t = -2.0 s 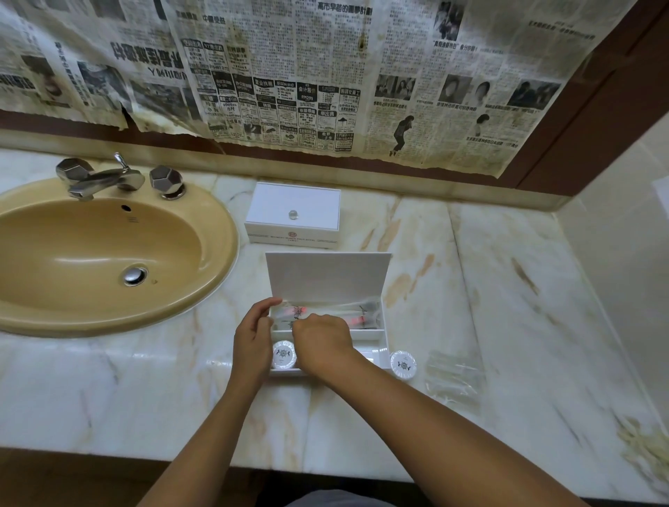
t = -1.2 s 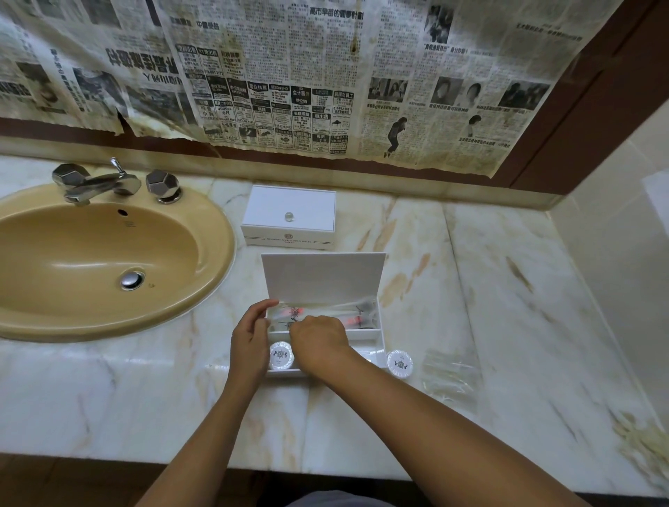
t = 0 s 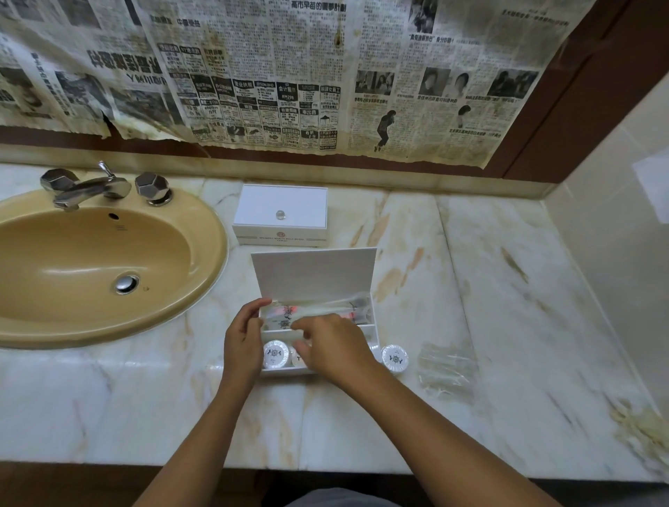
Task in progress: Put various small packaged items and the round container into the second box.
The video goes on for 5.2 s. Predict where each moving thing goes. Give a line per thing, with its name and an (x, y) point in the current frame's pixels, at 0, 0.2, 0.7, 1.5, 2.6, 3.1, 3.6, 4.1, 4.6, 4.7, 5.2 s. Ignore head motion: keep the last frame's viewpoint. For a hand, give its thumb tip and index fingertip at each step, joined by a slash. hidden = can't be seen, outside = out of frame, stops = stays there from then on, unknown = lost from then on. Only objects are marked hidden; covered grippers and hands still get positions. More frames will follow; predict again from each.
right hand: (295, 333)/(290, 317) (327, 314)/(329, 301) (382, 331)/(380, 318) (385, 350)/(387, 332) (292, 349)/(286, 333) (294, 345)/(287, 335) (285, 336)/(279, 325) (291, 346)/(286, 334) (287, 342)/(280, 328) (288, 338)/(280, 328) (299, 341)/(289, 329)

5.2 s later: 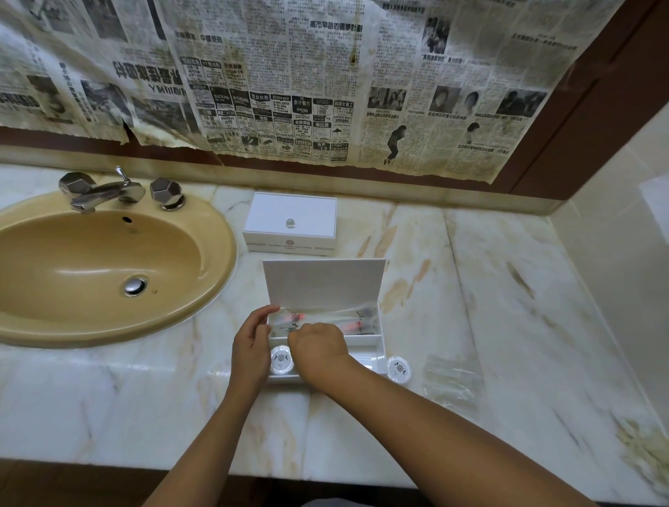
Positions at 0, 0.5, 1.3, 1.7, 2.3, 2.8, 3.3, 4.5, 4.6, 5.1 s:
round white wrapped soap: (398, 369) (398, 369) (398, 366) (397, 365) (392, 325) (307, 356) (304, 361) (310, 362) stops
right hand: (306, 349)/(296, 336) (305, 349)/(294, 335) (393, 339)/(393, 324) (389, 372)/(391, 350) (375, 328)/(387, 308) (291, 360)/(309, 339) (314, 346)/(309, 344) (388, 338)/(387, 323) (391, 344)/(388, 328) (391, 370)/(390, 352)

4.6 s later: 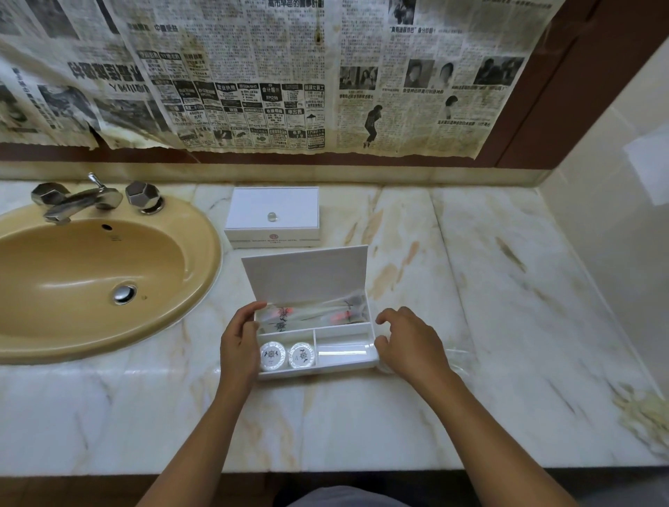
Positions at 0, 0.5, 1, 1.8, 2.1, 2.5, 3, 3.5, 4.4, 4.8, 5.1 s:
round white wrapped soap: hidden (386, 353) (390, 345) (298, 351) (294, 354) (296, 356) (297, 355) stops
round white wrapped soap: hidden hidden hidden (386, 358) (386, 358) (386, 358) (386, 358) (385, 357) (384, 355) (390, 322) (327, 306)
right hand: (380, 331)/(377, 315) (383, 357)/(382, 338) (384, 345)/(388, 323) (292, 350)/(299, 330) (295, 343)/(300, 329) (307, 340)/(302, 329) (313, 342)/(305, 335) (356, 325)/(354, 308) (379, 363)/(380, 344) (376, 325)/(388, 302) (311, 314)/(325, 289)

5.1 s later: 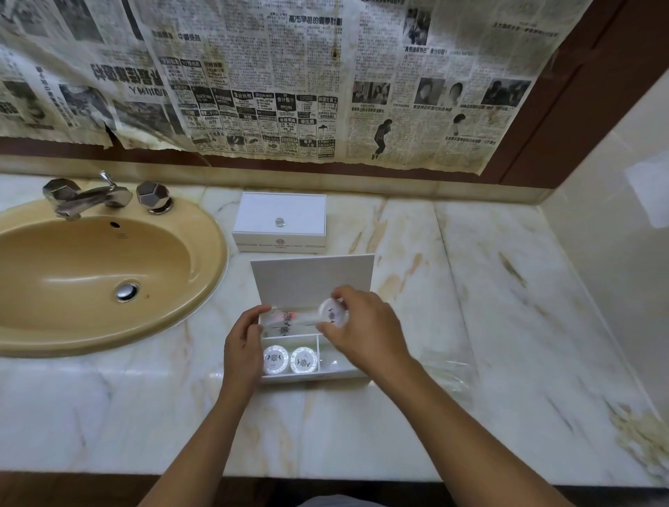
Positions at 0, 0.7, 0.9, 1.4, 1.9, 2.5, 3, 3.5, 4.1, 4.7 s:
round white wrapped soap: (332, 313) (299, 359) (299, 360) (303, 359) (303, 359) (303, 359) hidden hidden hidden hidden
round white wrapped soap: (388, 368) (388, 368) (388, 368) (388, 365) (388, 362) (395, 350) (301, 346) (298, 359) stops
right hand: (317, 319)/(331, 296) (301, 351)/(305, 338) (309, 351)/(305, 344) (357, 320)/(353, 313) (383, 367)/(381, 350) (386, 351)/(392, 331) (292, 349)/(298, 324) (293, 353)/(303, 340) (299, 355)/(305, 344) (426, 349)/(435, 339)

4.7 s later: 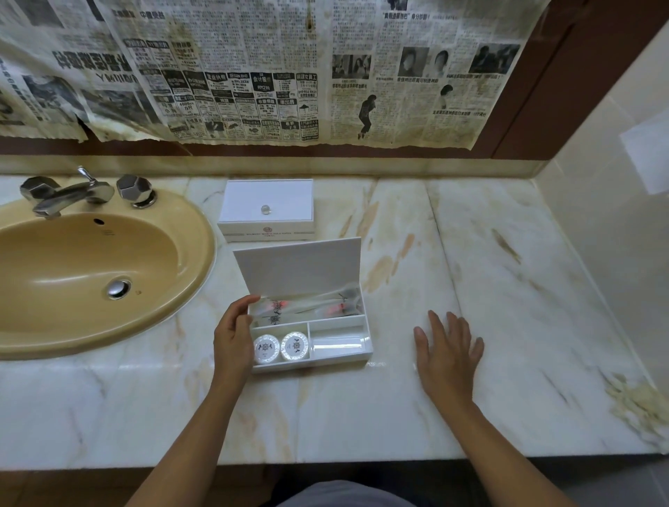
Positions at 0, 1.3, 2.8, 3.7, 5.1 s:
right hand: (418, 330)/(428, 320) (404, 310)/(395, 312) (327, 333)/(329, 332) (398, 311)/(386, 297) (355, 323)/(337, 325)

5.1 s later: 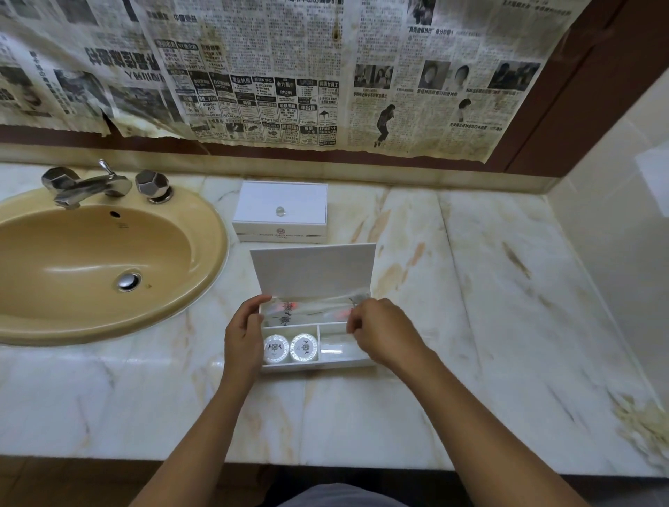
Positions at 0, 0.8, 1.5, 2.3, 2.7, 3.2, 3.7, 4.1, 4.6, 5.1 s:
small clear plastic packet: (351, 330) (331, 345) (345, 345) (345, 345) hidden hidden hidden hidden hidden hidden
small clear plastic packet: hidden hidden hidden (359, 307) (330, 345) (329, 347) (328, 346) (347, 344) stops
small clear plastic packet: hidden hidden hidden hidden hidden hidden hidden hidden (387, 343) (390, 313)
right hand: (365, 328)/(347, 329) (336, 336)/(332, 341) (413, 330)/(401, 326) (366, 292)/(360, 294) (345, 342)/(339, 346) (341, 341)/(338, 346) (338, 334)/(335, 345) (381, 303)/(377, 299) (404, 337)/(388, 333) (390, 299)/(385, 302)

